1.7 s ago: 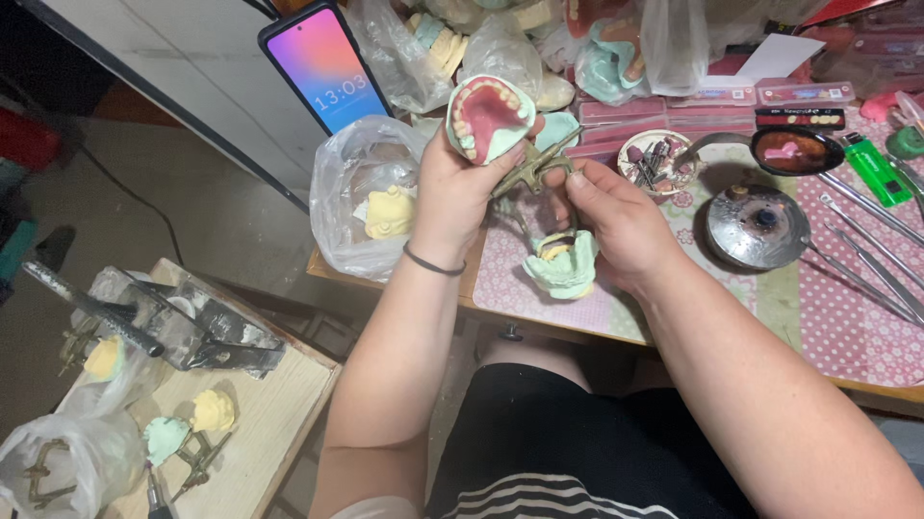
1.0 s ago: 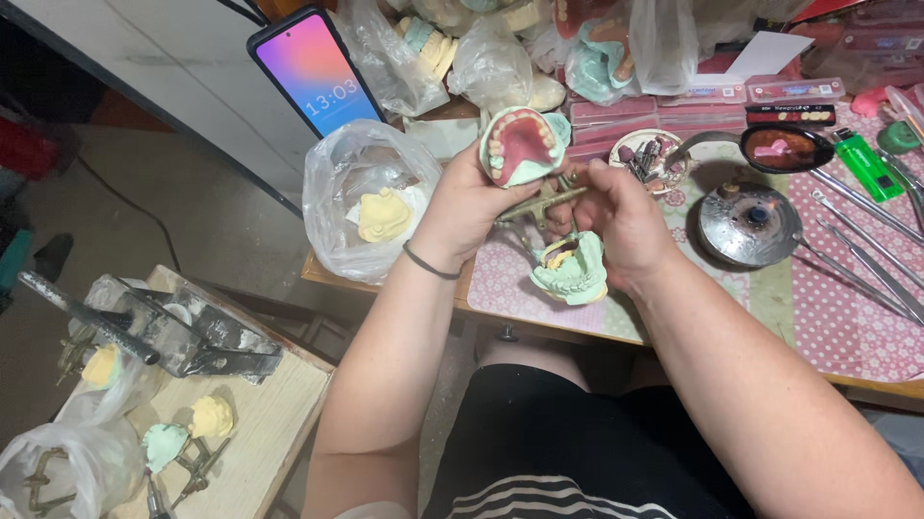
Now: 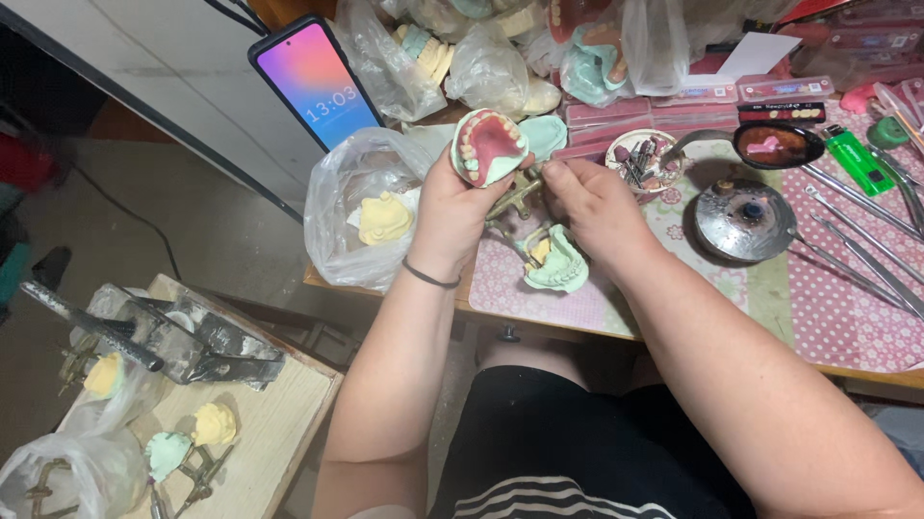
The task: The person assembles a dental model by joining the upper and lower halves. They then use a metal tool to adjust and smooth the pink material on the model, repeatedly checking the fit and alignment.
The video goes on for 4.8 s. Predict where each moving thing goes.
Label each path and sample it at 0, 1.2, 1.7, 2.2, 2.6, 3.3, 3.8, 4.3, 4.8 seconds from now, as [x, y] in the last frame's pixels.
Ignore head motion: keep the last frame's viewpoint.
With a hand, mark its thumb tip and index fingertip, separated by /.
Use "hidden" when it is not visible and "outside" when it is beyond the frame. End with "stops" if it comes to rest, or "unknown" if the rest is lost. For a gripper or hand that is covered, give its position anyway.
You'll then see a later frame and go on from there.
metal articulator with pink upper denture model: [511, 185] [510, 210] [511, 228] [534, 238] [493, 219] [526, 212] [529, 216] [533, 222] [565, 258]
mint green lower teeth cast: [556, 262] hidden hidden hidden [613, 266] [553, 280] [551, 280] [552, 278] [558, 294]
left hand: [516, 171]/[501, 136] [518, 199]/[487, 152] [513, 212]/[477, 167] [534, 219]/[511, 157] [498, 195]/[481, 148] [512, 207]/[527, 156] [515, 211]/[531, 158] [526, 209]/[539, 164] [552, 221]/[582, 219]
right hand: [552, 157]/[545, 185] [576, 178]/[537, 175] [569, 172]/[531, 218] [571, 184]/[537, 200] [599, 305]/[616, 212] [543, 311]/[565, 228] [537, 307]/[572, 223] [536, 316]/[575, 215] [553, 319]/[593, 206]

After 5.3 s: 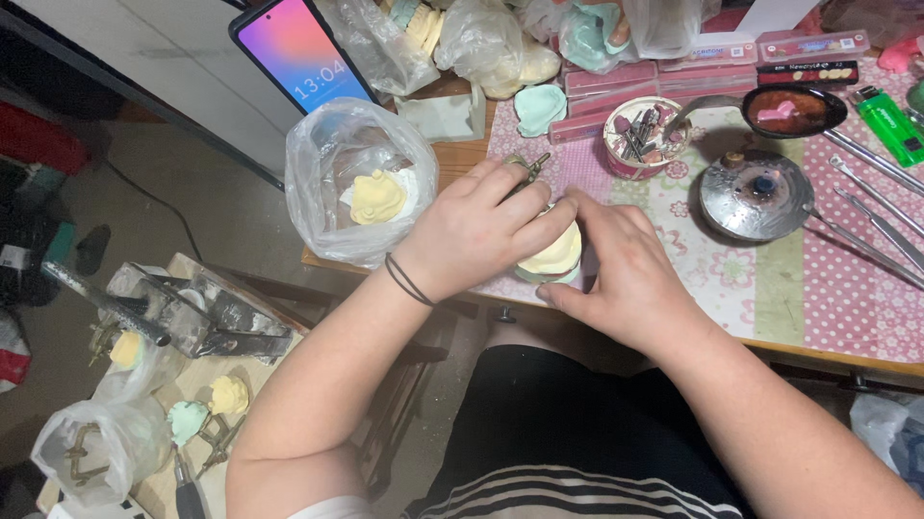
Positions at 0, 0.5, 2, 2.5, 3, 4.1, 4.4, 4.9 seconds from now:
metal articulator with pink upper denture model: [550, 242] [546, 239] [568, 229] [579, 229] [598, 238] [573, 228] [631, 216] [601, 228]
mint green lower teeth cast: [550, 275] [554, 278] [572, 265] [578, 267] [597, 275] [575, 262] [633, 246] [596, 254]
thin metal wax carving tool: [879, 198] [879, 198] [879, 198] [879, 198] [879, 198] [879, 198] [879, 198] [805, 269]
left hand: [546, 208]/[568, 204] [514, 288]/[566, 221] [577, 291]/[542, 173] [592, 298]/[552, 181] [592, 309]/[565, 181] [530, 284]/[555, 186] [603, 270]/[617, 174] [551, 278]/[581, 186]
right hand: [543, 294]/[567, 195] [548, 309]/[578, 190] [617, 274]/[601, 196] [625, 270]/[597, 201] [597, 329]/[628, 184] [849, 227]/[849, 219] outside [723, 265]/[743, 259]

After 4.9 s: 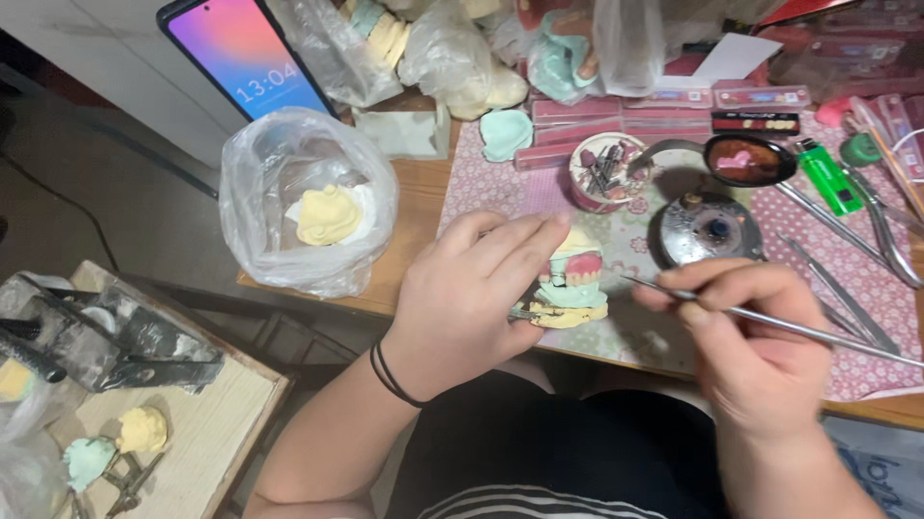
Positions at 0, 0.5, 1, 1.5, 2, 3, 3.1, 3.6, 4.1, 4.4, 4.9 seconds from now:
metal articulator with pink upper denture model: [576, 267] [553, 264] stops
mint green lower teeth cast: [570, 294] [550, 293] stops
thin metal wax carving tool: [772, 321] [718, 294] [717, 305] [708, 315] [703, 320] [698, 330] [699, 330] [694, 337] [692, 344] stops
left hand: [521, 313]/[559, 224] [503, 305]/[539, 221] [505, 309]/[546, 225] [508, 311]/[546, 224] [505, 311]/[543, 228] [500, 309]/[539, 232] [504, 318]/[539, 229] [504, 312]/[538, 231] [510, 318]/[540, 228] stops
right hand: [694, 311]/[713, 306] [635, 286]/[657, 280] [635, 295]/[658, 288] [625, 300]/[648, 297] [622, 304]/[644, 299] [619, 313]/[645, 309] [620, 312]/[647, 311] [617, 316]/[640, 315] [608, 320]/[629, 316] stops

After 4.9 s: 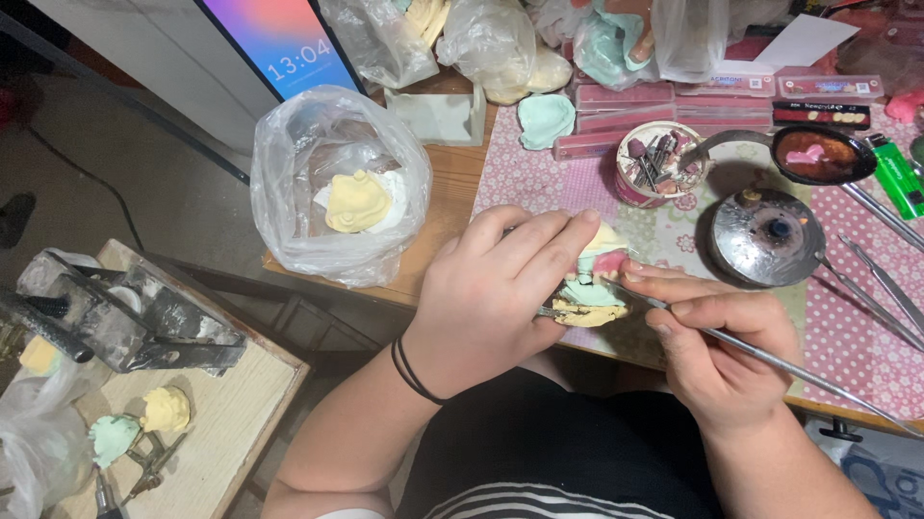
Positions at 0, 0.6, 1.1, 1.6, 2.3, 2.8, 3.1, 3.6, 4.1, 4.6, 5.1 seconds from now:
metal articulator with pink upper denture model: [601, 261] [586, 263] [583, 271] [582, 266] [598, 264] [602, 290] [599, 288] [604, 304] [614, 307] stops
mint green lower teeth cast: [591, 294] [586, 299] [579, 310] [581, 304] [594, 304] [599, 330] [597, 327] [606, 345] [618, 348] stops
thin metal wax carving tool: [762, 355] [803, 343] [795, 349] [801, 358] outside outside stops
left hand: [549, 315]/[589, 218] [570, 301]/[572, 218] [568, 319]/[565, 222] [568, 302]/[562, 216] [588, 310]/[579, 223] [593, 334]/[582, 241] [590, 330]/[580, 241] [571, 340]/[587, 255] [580, 338]/[593, 256] [589, 332]/[597, 246] [590, 336]/[599, 252]
right hand: [658, 320]/[686, 315] [730, 310]/[768, 305] [728, 309]/[771, 308] [725, 315]/[766, 311] outside [583, 353]/[636, 230] [583, 348]/[610, 247] [599, 369]/[616, 279] [604, 367]/[632, 280] [607, 359]/[638, 278] [605, 359]/[637, 281]

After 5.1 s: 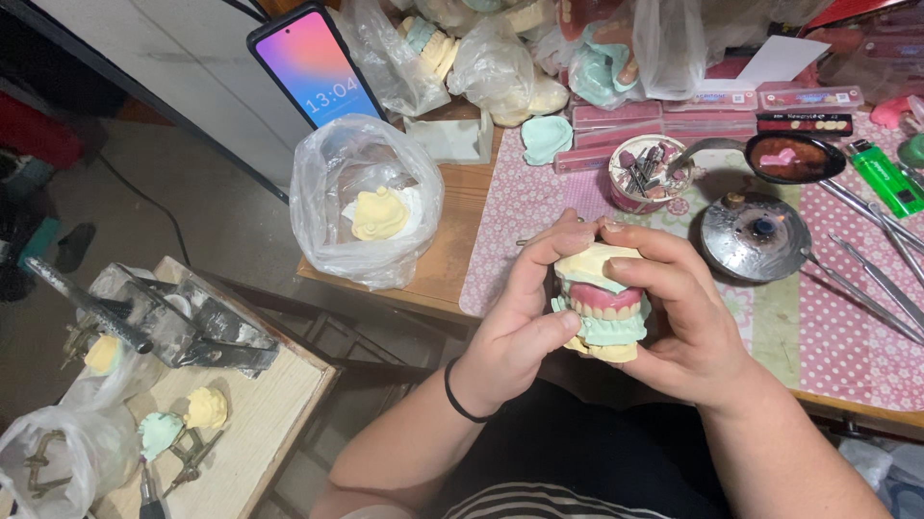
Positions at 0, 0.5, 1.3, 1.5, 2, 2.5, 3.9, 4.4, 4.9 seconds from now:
mint green lower teeth cast: [608, 327] [608, 329] [612, 331] [612, 332] [611, 334] [605, 334] [609, 338] [607, 338] [589, 312]
left hand: [576, 317]/[582, 244] [579, 314]/[583, 244] [579, 316]/[585, 244] [578, 316]/[585, 246] [578, 314]/[590, 250] [572, 319]/[584, 250] [589, 389]/[594, 257] [578, 336]/[602, 264] [586, 320]/[582, 240]
right hand: [594, 343]/[617, 269] [598, 341]/[615, 270] [594, 346]/[619, 271] [600, 348]/[618, 274] [597, 348]/[617, 275] [598, 347]/[613, 276] [614, 362]/[634, 278] [608, 364]/[634, 283] [580, 336]/[608, 249]

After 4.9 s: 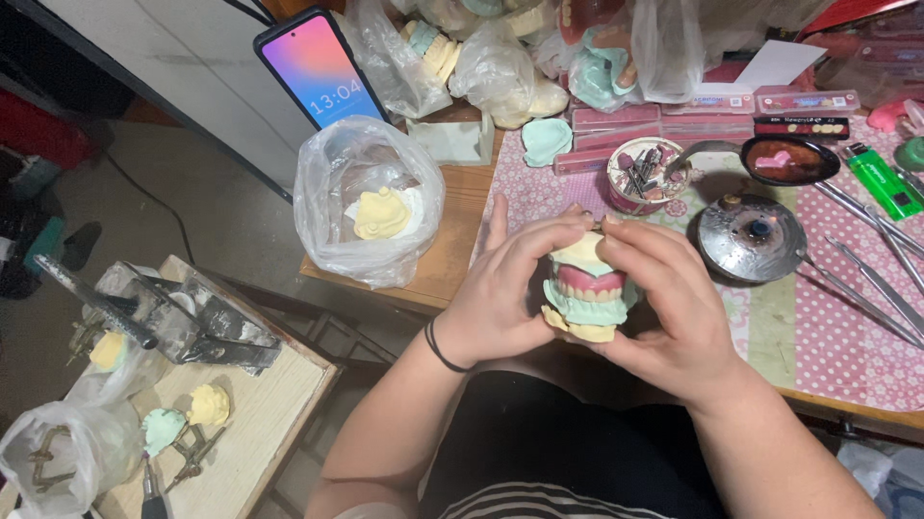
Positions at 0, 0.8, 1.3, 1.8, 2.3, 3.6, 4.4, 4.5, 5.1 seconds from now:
metal articulator with pink upper denture model: [586, 277] [596, 284] [599, 293] [601, 290] [601, 291] [604, 289] [608, 288] [611, 284] [610, 230]
mint green lower teeth cast: [586, 308] [593, 315] [602, 329] [605, 327] [605, 328] [608, 324] [601, 316] [603, 312] [605, 261]
left hand: [583, 317]/[580, 238] [585, 316]/[577, 257] [568, 321]/[570, 312] [562, 323]/[576, 310] [567, 320]/[575, 309] [568, 316]/[575, 307] [546, 313]/[611, 235] [536, 318]/[605, 228] [616, 313]/[543, 248]
right hand: [577, 333]/[605, 247] [577, 340]/[601, 239] [585, 350]/[605, 266] [583, 345]/[609, 264] [581, 345]/[606, 265] [582, 341]/[608, 263] [583, 342]/[605, 240] [582, 341]/[611, 238] [580, 305]/[662, 225]

